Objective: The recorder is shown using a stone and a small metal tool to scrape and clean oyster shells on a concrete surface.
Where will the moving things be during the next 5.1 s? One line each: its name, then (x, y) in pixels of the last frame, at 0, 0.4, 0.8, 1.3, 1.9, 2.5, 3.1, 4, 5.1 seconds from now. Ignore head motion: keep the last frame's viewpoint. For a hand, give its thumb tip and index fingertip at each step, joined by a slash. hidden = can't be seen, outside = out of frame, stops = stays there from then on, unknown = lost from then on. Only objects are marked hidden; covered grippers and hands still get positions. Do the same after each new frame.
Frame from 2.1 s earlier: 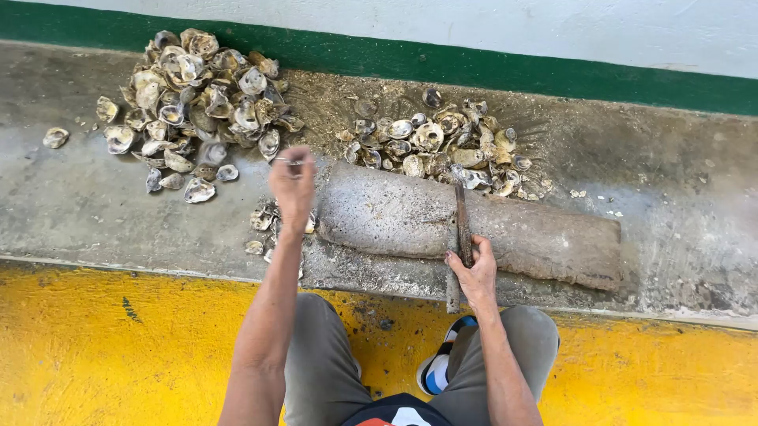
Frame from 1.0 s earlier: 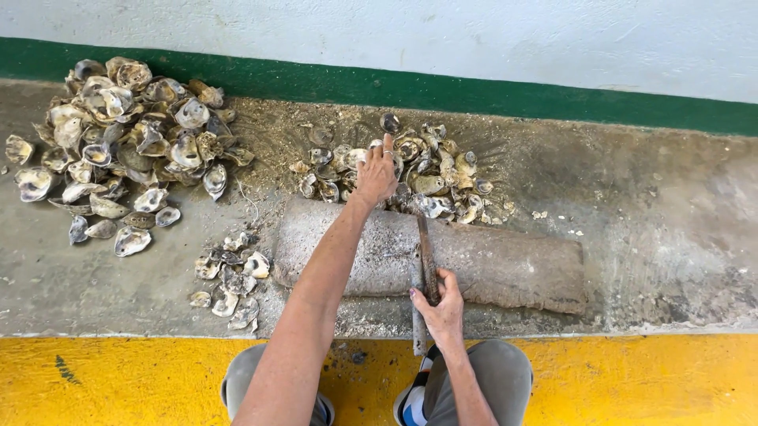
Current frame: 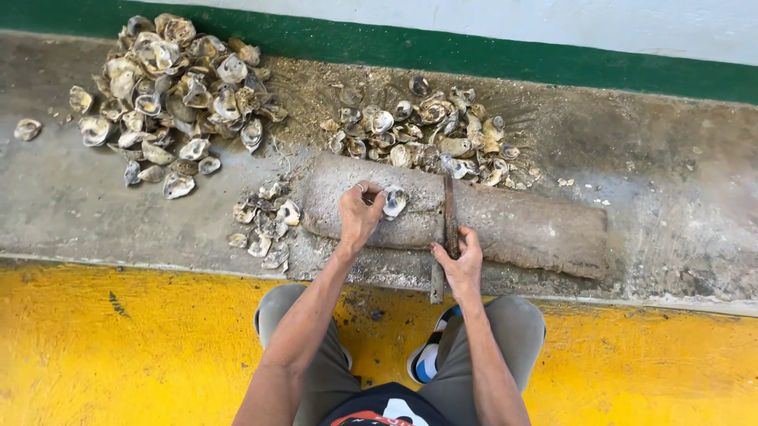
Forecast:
rusty metal striking rod: (450, 209) (440, 203) (420, 202) (395, 208) (402, 196) (431, 212) (439, 213) (434, 207) (441, 207)
gray-handled punch tool: (438, 258) (431, 260) (425, 247) (413, 237) (411, 239) (394, 222) stops
left hand: (382, 192)/(380, 193) (380, 196)/(380, 196) (381, 196)/(380, 197) (380, 196)/(381, 194) (417, 263)/(410, 246) (386, 245)/(389, 240) (387, 248)/(384, 239) (384, 242)/(386, 246) (385, 245)/(383, 239)
right hand: (434, 245)/(451, 230) (426, 247)/(449, 226) (418, 242)/(436, 220) (409, 244)/(418, 217) (413, 229)/(420, 210) (444, 245)/(445, 215) (452, 246)/(453, 217) (446, 241)/(443, 213) (456, 246)/(457, 216)

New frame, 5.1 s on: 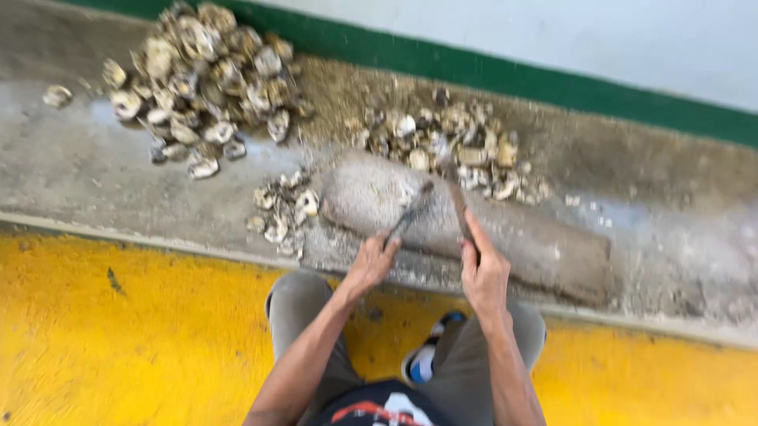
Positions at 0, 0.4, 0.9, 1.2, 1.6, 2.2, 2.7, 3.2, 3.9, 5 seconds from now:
rusty metal striking rod: (457, 204) (457, 203) (451, 195) (446, 205) (451, 200) (443, 207) (438, 209) (454, 204) stops
gray-handled punch tool: (410, 215) (405, 216) (407, 219) (408, 217) (409, 216) (406, 217) (424, 243) (441, 250) (451, 251) (448, 248)
white oyster shell with dark center: (406, 196) (406, 196) (406, 196) (406, 196) (406, 196) (406, 196) (406, 196) (407, 203) (404, 208) (161, 11)
left hand: (398, 237)/(394, 233) (395, 239)/(392, 240) (397, 243)/(389, 235) (396, 241)/(389, 235) (395, 241)/(387, 232) (394, 242)/(390, 247) (402, 248)/(401, 234) (410, 219)/(405, 203) (403, 211)/(391, 192) (235, 74)/(221, 63)
right hand: (469, 242)/(472, 213) (469, 247)/(473, 217) (466, 242)/(468, 213) (457, 242)/(460, 214) (463, 242)/(467, 214) (452, 244)/(456, 218) (421, 247)/(436, 227) (438, 250)/(449, 228) (450, 242)/(459, 231) (445, 238)/(454, 227)

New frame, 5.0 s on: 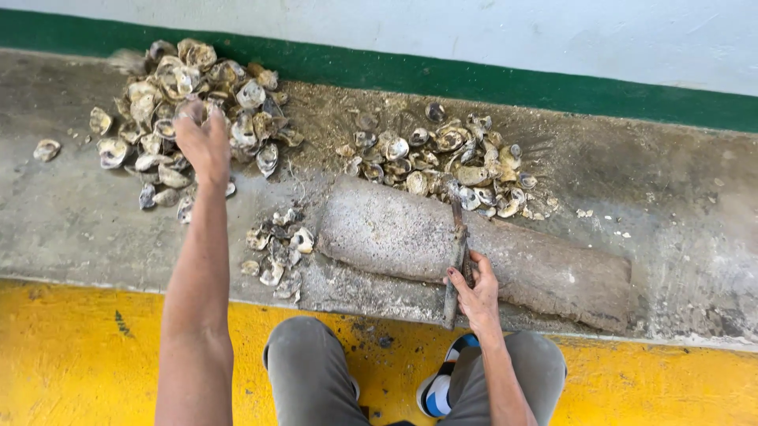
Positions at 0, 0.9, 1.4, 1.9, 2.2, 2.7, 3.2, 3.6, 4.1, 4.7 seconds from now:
handful of oyster shells: (246, 128) (249, 116) (384, 110) (414, 106) stops
left hand: (215, 113)/(199, 102) (275, 134)/(219, 115) (397, 140)/(387, 117) (329, 147)/(312, 125) (305, 143)/(270, 126) (339, 111)/(316, 85) (376, 148)/(369, 129) (387, 122)/(370, 102) (370, 106)/(356, 87) (366, 137)/(360, 122)

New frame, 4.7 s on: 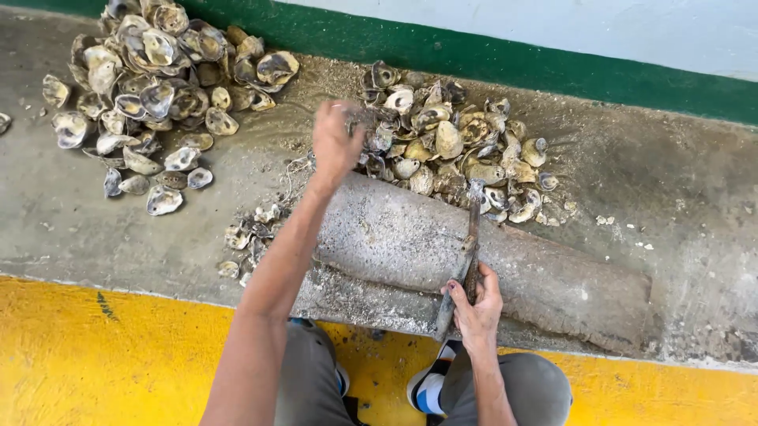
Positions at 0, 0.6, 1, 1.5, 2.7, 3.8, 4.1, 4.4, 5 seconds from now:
rusty metal striking rod: (474, 234) (475, 231) (473, 231) (473, 237) (480, 249) (483, 248) (481, 251) (464, 254) (437, 254)
gray-handled punch tool: (455, 290) (454, 287) (451, 288) (453, 289) (379, 244) (381, 245) (387, 237) (391, 244) (386, 251)
cream and brown oyster shell: hidden (393, 132) (384, 124) (409, 238) (406, 256) stops
left hand: (361, 125)/(354, 108) (386, 121)/(387, 115) (387, 133)/(387, 124) (400, 249)/(408, 235) (364, 269)/(364, 257) (369, 267)/(361, 251) (379, 256)/(367, 239) (380, 264)/(381, 251) (377, 270)/(373, 251)
right hand: (452, 283)/(469, 264) (452, 278)/(468, 259) (450, 279)/(469, 259) (449, 279)/(467, 262) (463, 273)/(468, 269) (463, 279)/(469, 270) (463, 282)/(466, 274) (460, 302)/(465, 280) (447, 297)/(455, 269)

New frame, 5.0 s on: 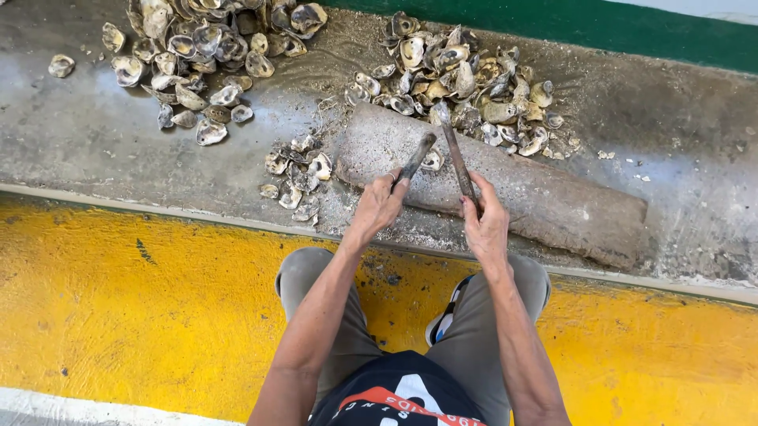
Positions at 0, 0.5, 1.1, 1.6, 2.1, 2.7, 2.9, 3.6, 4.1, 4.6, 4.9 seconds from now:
rusty metal striking rod: (457, 160) (456, 161) (440, 181) (445, 169) (445, 168) (453, 158) (466, 138) (440, 156) (441, 155) (444, 155) (429, 158)
gray-handled punch tool: (411, 164) (407, 166) (410, 167) (409, 164) (411, 167) (412, 164) (412, 163) (410, 165) (410, 165) (432, 213) (431, 211)
left hand: (403, 179)/(398, 169) (398, 183)/(393, 174) (401, 182)/(392, 174) (399, 182)/(399, 180) (403, 184)/(402, 188) (401, 180)/(397, 182) (403, 181)/(401, 184) (400, 178)/(397, 183) (401, 180)/(396, 182) (402, 167)/(408, 159) (416, 155)/(416, 152)
right hand: (466, 199)/(473, 171) (463, 205)/(475, 176) (445, 218)/(448, 207) (452, 205)/(461, 174) (455, 204)/(458, 185) (468, 203)/(469, 175) (478, 193)/(487, 163) (461, 198)/(459, 167) (448, 199)/(453, 180) (431, 199)/(450, 179) (427, 202)/(443, 180)

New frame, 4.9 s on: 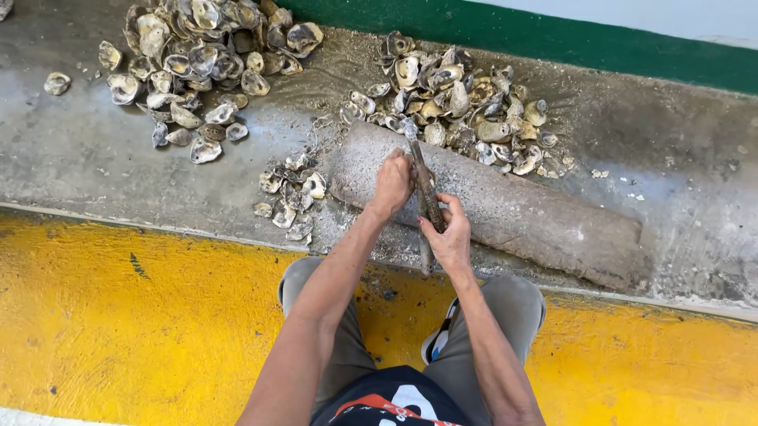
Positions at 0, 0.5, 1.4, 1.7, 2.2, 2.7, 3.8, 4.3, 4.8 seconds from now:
rusty metal striking rod: (423, 175) (470, 176) (470, 181) (468, 182) (469, 179) (470, 180) (480, 177) (472, 178) (458, 173)
gray-handled punch tool: (425, 227) (453, 229) (451, 231) (450, 233) (449, 230) (450, 231) (423, 202) (399, 187) (399, 187)
cream and brown oyster shell: (411, 173) (393, 160) (350, 157) (211, 45) hidden hidden hidden hidden hidden
bluish-white oyster shell: hidden hidden hidden hidden (342, 114) (359, 98) (426, 186) stops
left hand: (412, 171)/(412, 168) (386, 155)/(386, 155) (336, 159)/(340, 160) (276, 97)/(260, 89) (338, 121)/(332, 101) (345, 101)/(343, 97) (405, 226)/(410, 220) (382, 202)/(380, 192) (384, 203)/(380, 192)
right hand: (421, 219)/(437, 197) (451, 211)/(462, 199) (453, 215)/(461, 204) (450, 215)/(460, 204) (450, 214)/(460, 204) (451, 214)/(462, 203) (467, 215)/(468, 206) (459, 217)/(460, 209) (464, 221)/(479, 190)

